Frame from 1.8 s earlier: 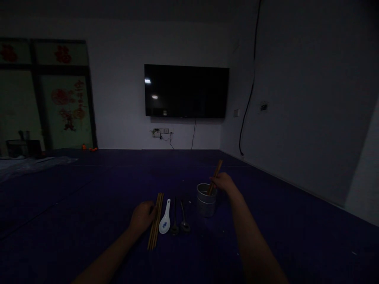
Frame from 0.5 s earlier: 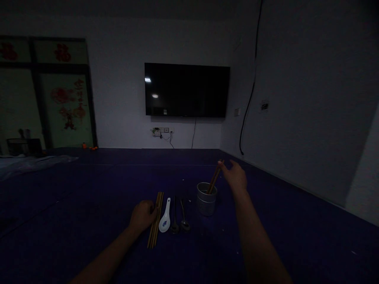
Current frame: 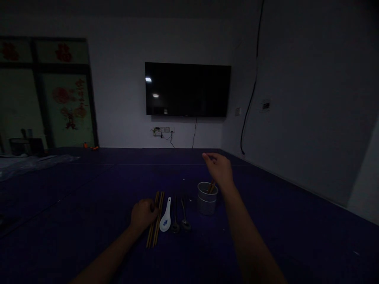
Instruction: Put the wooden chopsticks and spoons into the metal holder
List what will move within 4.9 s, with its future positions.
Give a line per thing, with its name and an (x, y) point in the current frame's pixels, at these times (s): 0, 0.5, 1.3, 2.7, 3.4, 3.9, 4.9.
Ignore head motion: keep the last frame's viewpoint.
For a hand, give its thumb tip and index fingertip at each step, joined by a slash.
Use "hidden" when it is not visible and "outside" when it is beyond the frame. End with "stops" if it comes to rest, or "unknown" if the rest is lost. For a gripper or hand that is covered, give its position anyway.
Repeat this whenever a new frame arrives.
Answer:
pair of wooden chopsticks: (153, 219) (152, 219) (150, 219) (147, 220) (147, 220) (145, 217) (156, 206)
left hand: (155, 209)/(153, 212) (155, 209)/(150, 214) (155, 209)/(151, 215) (153, 209)/(148, 215) (151, 210)/(148, 215) (151, 210)/(147, 214) (159, 194)/(161, 202)
right hand: (203, 154)/(205, 156) (200, 156)/(200, 159) (194, 162)/(195, 167) (194, 163)/(195, 167) (193, 164)/(194, 169) (192, 165)/(193, 169) (183, 173)/(187, 184)

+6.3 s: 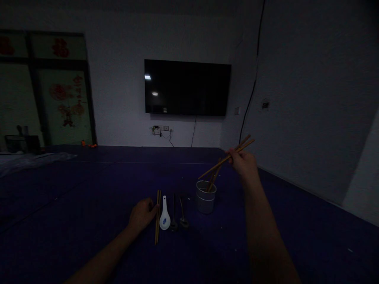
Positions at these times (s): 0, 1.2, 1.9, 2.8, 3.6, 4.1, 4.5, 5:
pair of wooden chopsticks: (227, 158) (223, 171) (221, 174) (219, 174) stops
right hand: (228, 147)/(224, 154) (220, 165)/(223, 174) (218, 172)/(219, 179) (214, 175)/(215, 181) (212, 174)/(213, 182) stops

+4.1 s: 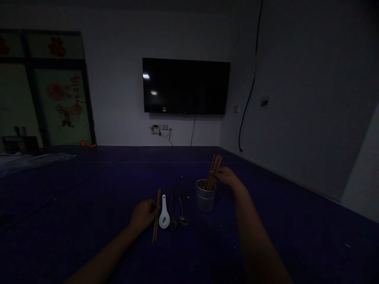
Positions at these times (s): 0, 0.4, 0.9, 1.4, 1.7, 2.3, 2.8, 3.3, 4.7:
pair of wooden chopsticks: (156, 216) (156, 216) (156, 216) (156, 216) (157, 216) (155, 215) (157, 207) (157, 205) (156, 192)
left hand: (159, 208)/(157, 211) (160, 207)/(157, 211) (159, 208)/(158, 211) (160, 208)/(158, 211) (159, 207)/(157, 207) (158, 209)/(162, 210) (158, 207)/(154, 209) (158, 206)/(154, 210) (154, 198)/(156, 202)
right hand: (210, 173)/(214, 181) (209, 172)/(213, 181) (209, 172)/(213, 181) (214, 163)/(220, 162) (212, 150)/(215, 148) (185, 164)/(185, 164) (182, 167)/(182, 168) (181, 170)/(181, 170) (154, 183)/(158, 192)

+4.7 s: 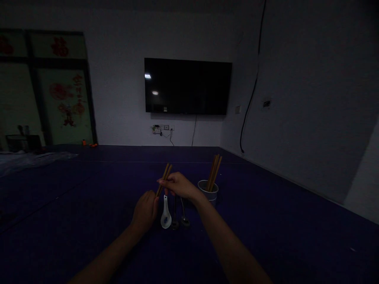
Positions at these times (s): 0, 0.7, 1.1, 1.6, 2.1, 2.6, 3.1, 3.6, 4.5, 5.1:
pair of wooden chopsticks: (158, 192) (159, 193) (159, 193) (174, 175) (230, 160) (225, 168) (223, 171) (222, 172) stops
left hand: (157, 197)/(159, 202) (158, 199)/(162, 200) (158, 200)/(162, 202) (156, 200)/(158, 203) (160, 201)/(160, 208) (162, 202)/(161, 211) (164, 203)/(162, 213) (165, 203)/(163, 214) stops
right hand: (157, 182)/(161, 191) (154, 185)/(162, 194) (154, 187)/(161, 196) (172, 164)/(178, 176) (229, 151)/(232, 162) (223, 160)/(226, 171) (220, 165)/(223, 174) (218, 169)/(221, 178) (216, 172)/(220, 178) (216, 173)/(219, 180)

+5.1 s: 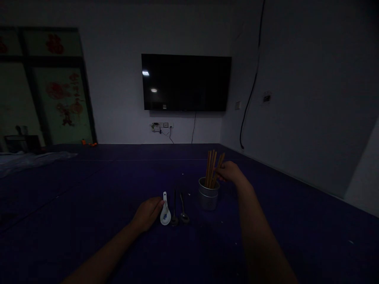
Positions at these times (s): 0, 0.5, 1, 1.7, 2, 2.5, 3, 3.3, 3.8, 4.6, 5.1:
right hand: (213, 170)/(217, 177) (213, 170)/(216, 178) (216, 170)/(218, 178) (221, 171)/(220, 177) (221, 170)/(220, 177) (215, 169)/(217, 175) (211, 168)/(214, 177) (209, 170)/(211, 176) (212, 179)/(209, 177) (214, 182)/(214, 185) (214, 189)/(210, 185)

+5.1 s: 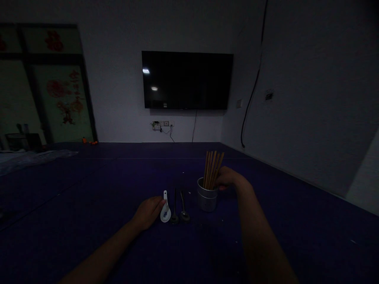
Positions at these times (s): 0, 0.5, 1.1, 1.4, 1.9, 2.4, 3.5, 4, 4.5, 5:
white ceramic spoon: (165, 209) (165, 209) (165, 209) (165, 209) (165, 209) (165, 209) (168, 208) (170, 202) (179, 184) (212, 175)
left hand: (166, 201)/(163, 212) (166, 201)/(163, 212) (165, 200)/(162, 212) (165, 201)/(163, 212) (166, 201)/(163, 212) (166, 202)/(163, 210) (168, 208)/(163, 216) (168, 200)/(165, 206) (163, 199)/(163, 201) (160, 199)/(161, 204)
right hand: (214, 187)/(210, 183) (211, 184)/(211, 183) (212, 170)/(218, 177) (212, 168)/(217, 175) (210, 169)/(216, 175) (211, 167)/(215, 172) (175, 187)/(173, 186) (169, 185)/(170, 185) (183, 170)/(184, 174) (221, 164)/(217, 166)

